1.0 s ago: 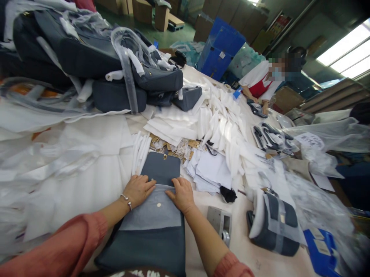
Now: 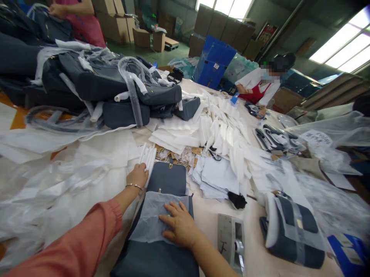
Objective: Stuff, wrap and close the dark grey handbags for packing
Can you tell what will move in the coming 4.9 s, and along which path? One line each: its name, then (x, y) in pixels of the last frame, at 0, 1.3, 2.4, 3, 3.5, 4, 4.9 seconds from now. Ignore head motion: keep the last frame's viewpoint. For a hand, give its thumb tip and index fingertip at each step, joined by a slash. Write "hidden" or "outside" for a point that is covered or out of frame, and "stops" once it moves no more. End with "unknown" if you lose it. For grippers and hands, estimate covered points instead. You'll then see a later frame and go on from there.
translucent white wrapping sheet: (159, 218) (159, 220) (162, 209) (170, 183) (170, 186) (173, 203) (170, 210)
small white foam roll: (142, 158) (177, 194) (171, 271) (177, 196) (176, 195) (176, 194) (167, 191)
left hand: (147, 171)/(145, 169) (171, 197)/(173, 194) (158, 263)/(163, 261) (170, 195)/(172, 194) (172, 194)/(172, 192) (161, 201)/(164, 194) (152, 207)/(159, 205)
right hand: (163, 237)/(159, 217) (164, 241)/(165, 215) (177, 193)/(173, 193) (181, 187)/(176, 192) (180, 187)/(175, 191) (181, 199)/(173, 192) (184, 196)/(181, 195)

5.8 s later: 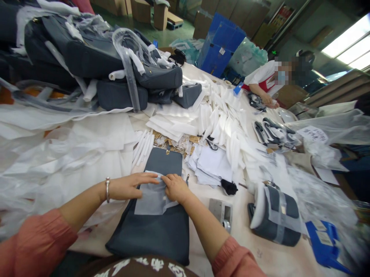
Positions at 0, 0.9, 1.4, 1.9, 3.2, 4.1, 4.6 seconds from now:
dark grey flap handbag: (157, 208) (157, 205) (157, 206) (156, 209) (151, 206) (145, 210) (146, 207)
translucent white wrapping sheet: (154, 196) (161, 200) (161, 200) (161, 201) (155, 192) (150, 191) (149, 192)
left hand: (145, 190)/(160, 183) (154, 200)/(163, 194) (155, 206)/(164, 201) (151, 203)/(159, 198) (138, 195)/(142, 193) (126, 211)/(124, 211) (102, 239)/(105, 239)
right hand: (167, 188)/(162, 178) (165, 222)/(166, 201) (171, 216)/(168, 206) (185, 200)/(188, 191) (174, 198)/(174, 195) (145, 211)/(140, 197) (142, 212)/(139, 196)

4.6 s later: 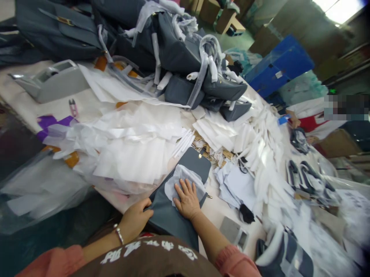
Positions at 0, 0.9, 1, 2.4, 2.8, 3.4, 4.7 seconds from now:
dark grey flap handbag: (182, 199) (188, 193) (188, 193) (191, 193) (190, 192) (189, 191) (185, 190)
translucent white wrapping sheet: (184, 185) (180, 186) (179, 187) (179, 196) (180, 193) (182, 194) (180, 190)
left hand: (151, 210)/(152, 210) (199, 179)/(202, 177) (198, 181)/(201, 179) (195, 184)/(191, 180) (195, 181)/(193, 175) (191, 190)/(198, 183) (186, 191)/(195, 181)
right hand: (175, 200)/(175, 186) (184, 200)/(185, 186) (185, 200)/(185, 186) (201, 194)/(204, 193) (202, 186)/(204, 187) (199, 185)/(201, 182) (196, 192)/(202, 181)

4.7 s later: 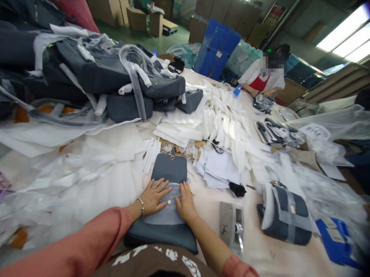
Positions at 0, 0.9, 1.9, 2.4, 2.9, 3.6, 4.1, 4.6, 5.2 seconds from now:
dark grey flap handbag: (165, 205) (167, 205) (172, 212) (172, 214) (174, 214) (174, 217) (174, 219) stops
translucent white wrapping sheet: (165, 205) (160, 206) (173, 212) stops
left hand: (166, 204)/(172, 190) (172, 183)/(173, 178) (174, 203)/(175, 203) (175, 202)/(174, 199) (175, 203)/(175, 200) (175, 212)/(176, 205) (182, 211)/(177, 206) (182, 207)/(176, 201) (183, 208)/(176, 203)
right hand: (178, 199)/(181, 185) (171, 213)/(172, 193) (175, 212)/(177, 192) (181, 211)/(188, 191) (181, 210)/(190, 191) (189, 202)/(190, 193) (188, 203)/(191, 192) (192, 200)/(190, 193) (193, 201)/(190, 196)

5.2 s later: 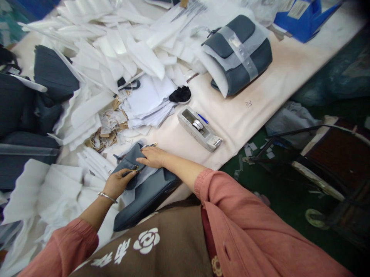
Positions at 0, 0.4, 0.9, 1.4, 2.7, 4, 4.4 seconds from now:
left hand: (137, 173)/(135, 174) (137, 174)/(136, 174) (142, 177)/(141, 173) (138, 179)/(142, 172) (128, 178)/(131, 174) (137, 182)/(142, 179) (136, 182)/(141, 179)
right hand: (135, 161)/(140, 156) (137, 161)/(140, 154) (140, 167)/(140, 154) (142, 163)/(140, 155) (139, 172)/(135, 160) (147, 172)/(139, 149) (146, 172)/(137, 150)

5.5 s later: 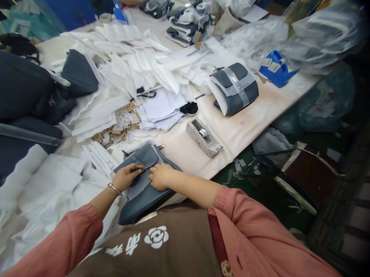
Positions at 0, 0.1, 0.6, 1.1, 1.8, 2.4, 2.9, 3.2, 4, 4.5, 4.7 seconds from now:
dark grey flap handbag: (146, 181) (146, 180) (148, 181) (148, 181) (148, 183) (144, 184) (144, 183) (145, 183) (138, 185) (140, 180) (142, 179)
translucent white wrapping sheet: (139, 186) (139, 186) (139, 186) (139, 186) (139, 186) (139, 186) (133, 186) (134, 185) (123, 188) (128, 180) (130, 177)
left hand: (144, 170)/(144, 168) (145, 169)/(145, 167) (148, 170)/(147, 167) (148, 171)/(147, 167) (148, 175)/(151, 174) (132, 183)/(136, 175) (123, 181)/(120, 184) (124, 180)/(117, 178) (111, 162)/(112, 157) (135, 142)/(139, 149) (133, 145)/(139, 150)
right hand: (150, 184)/(151, 181) (150, 184)/(151, 180) (153, 182)/(151, 178) (156, 181)/(153, 179) (156, 177)/(156, 176) (152, 159)/(156, 151) (155, 155)/(153, 150) (156, 158)/(153, 150) (155, 160)/(150, 150) (152, 157)/(148, 147) (147, 154)/(147, 146)

